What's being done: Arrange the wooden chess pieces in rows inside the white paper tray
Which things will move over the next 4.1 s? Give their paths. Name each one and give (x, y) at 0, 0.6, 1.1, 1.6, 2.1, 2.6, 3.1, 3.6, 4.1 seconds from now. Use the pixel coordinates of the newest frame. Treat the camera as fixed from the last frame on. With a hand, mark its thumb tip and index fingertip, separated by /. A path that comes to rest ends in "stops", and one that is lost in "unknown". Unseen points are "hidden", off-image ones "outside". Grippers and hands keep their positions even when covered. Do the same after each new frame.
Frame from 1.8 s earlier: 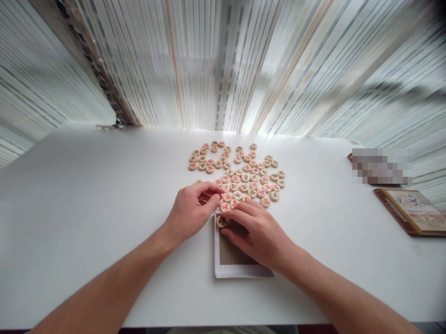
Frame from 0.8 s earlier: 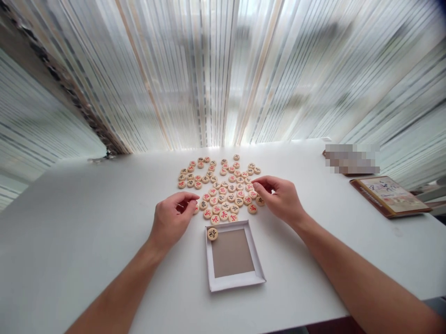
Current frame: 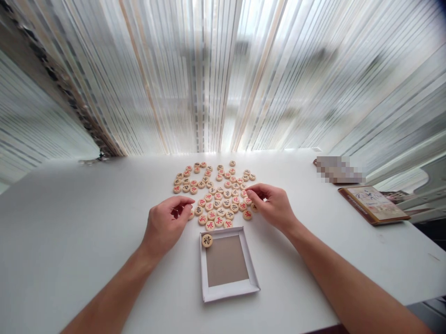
round wooden chess piece with red character: (232, 171) (232, 171) (233, 171) (231, 207) (225, 211) stops
left hand: (190, 205)/(193, 205) (200, 196)/(204, 194) (198, 193)/(202, 189) (223, 212)/(223, 205) (225, 217)/(227, 210) (229, 217)/(231, 209) (231, 218)/(232, 213) (231, 216)/(232, 209) (237, 222)/(236, 206)
right hand: (248, 192)/(245, 195) (241, 169)/(243, 168) (230, 168)/(231, 164) (232, 204)/(232, 203) (228, 221)/(230, 213) (228, 218)/(227, 212) (225, 222)/(226, 214) (229, 215)/(226, 213) (229, 220)/(227, 210)

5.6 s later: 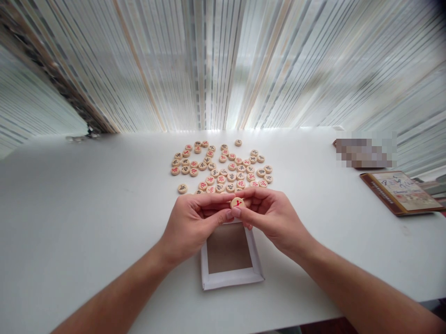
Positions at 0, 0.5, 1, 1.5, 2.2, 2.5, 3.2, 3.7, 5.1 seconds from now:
right hand: (227, 220)/(231, 202) (234, 203)/(237, 215) (230, 216)/(227, 197) (233, 206)/(227, 199) (231, 214)/(228, 195) (229, 219)/(234, 209) (233, 210)/(234, 212) (232, 219)/(228, 203) (233, 210)/(229, 202)

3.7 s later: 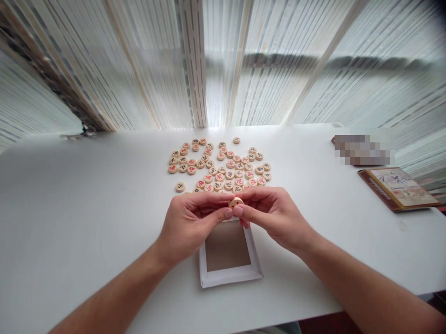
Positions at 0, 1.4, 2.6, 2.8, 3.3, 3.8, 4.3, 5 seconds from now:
left hand: (243, 216)/(241, 197) (234, 206)/(235, 196) (238, 207)/(235, 191) (240, 213)/(236, 192) (237, 202)/(245, 192) (238, 209)/(244, 192) (237, 212)/(245, 195) (238, 214)/(249, 197)
right hand: (229, 217)/(226, 201) (231, 208)/(227, 200) (234, 200)/(229, 191) (234, 206)/(232, 195) (236, 206)/(235, 195) (234, 203)/(241, 206) (236, 200)/(241, 210) (230, 221)/(241, 211)

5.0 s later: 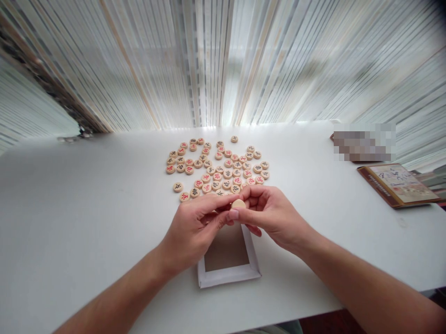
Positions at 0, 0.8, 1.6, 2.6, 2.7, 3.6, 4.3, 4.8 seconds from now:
round wooden chess piece with red character: (238, 206) hidden (232, 201) (228, 204) (227, 204) (232, 212) (228, 215) (218, 228)
left hand: (235, 214)/(246, 196) (238, 218)/(250, 199) (237, 207)/(239, 195) (233, 201)/(232, 198) (234, 202)/(231, 198) (233, 207)/(233, 189) (221, 198)/(225, 186) (204, 185)/(215, 195)
right hand: (226, 221)/(238, 211) (227, 216)/(239, 216) (227, 227)/(232, 204) (230, 212)/(228, 204) (230, 212)/(227, 206) (228, 220)/(229, 209) (230, 222)/(228, 212) (221, 230)/(222, 233)

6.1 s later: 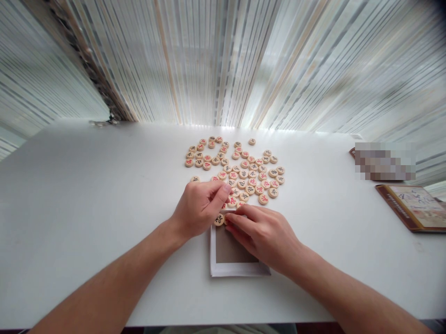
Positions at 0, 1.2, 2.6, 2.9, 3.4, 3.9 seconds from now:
round wooden chess piece with red character: (259, 161) (259, 161) (259, 161) (259, 161) (259, 164) (247, 192)
left hand: (228, 186)/(232, 200) (227, 187)/(231, 194) (222, 182)/(226, 190) (220, 180)/(224, 187) (219, 179)/(224, 186) (234, 186)/(235, 192)
right hand: (231, 221)/(228, 222) (234, 223)/(231, 223) (253, 197)/(250, 200) (267, 165)/(265, 164) (258, 165)/(258, 165) (244, 198)/(241, 186)

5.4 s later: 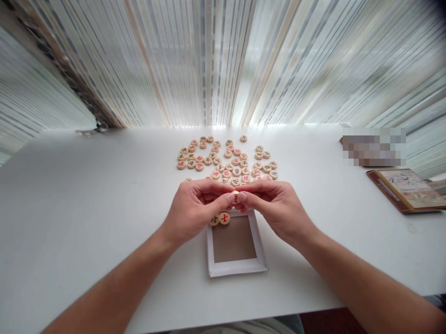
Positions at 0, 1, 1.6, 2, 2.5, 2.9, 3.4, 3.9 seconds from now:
round wooden chess piece with red character: (236, 198) (240, 194) (240, 198) (242, 194) (245, 197) (243, 197) (239, 195) (240, 192)
left hand: (244, 202)/(241, 193) (244, 206)/(246, 185) (244, 208)/(245, 190) (245, 207)/(245, 188) (245, 210)/(250, 192) (247, 212)/(247, 191) (243, 201)/(241, 187) (243, 201)/(240, 187)
right hand: (235, 199)/(235, 191) (233, 207)/(230, 187) (238, 195)/(233, 198) (234, 208)/(230, 190) (237, 206)/(238, 204) (240, 207)/(233, 200) (240, 199)/(230, 190) (242, 198)/(241, 187)

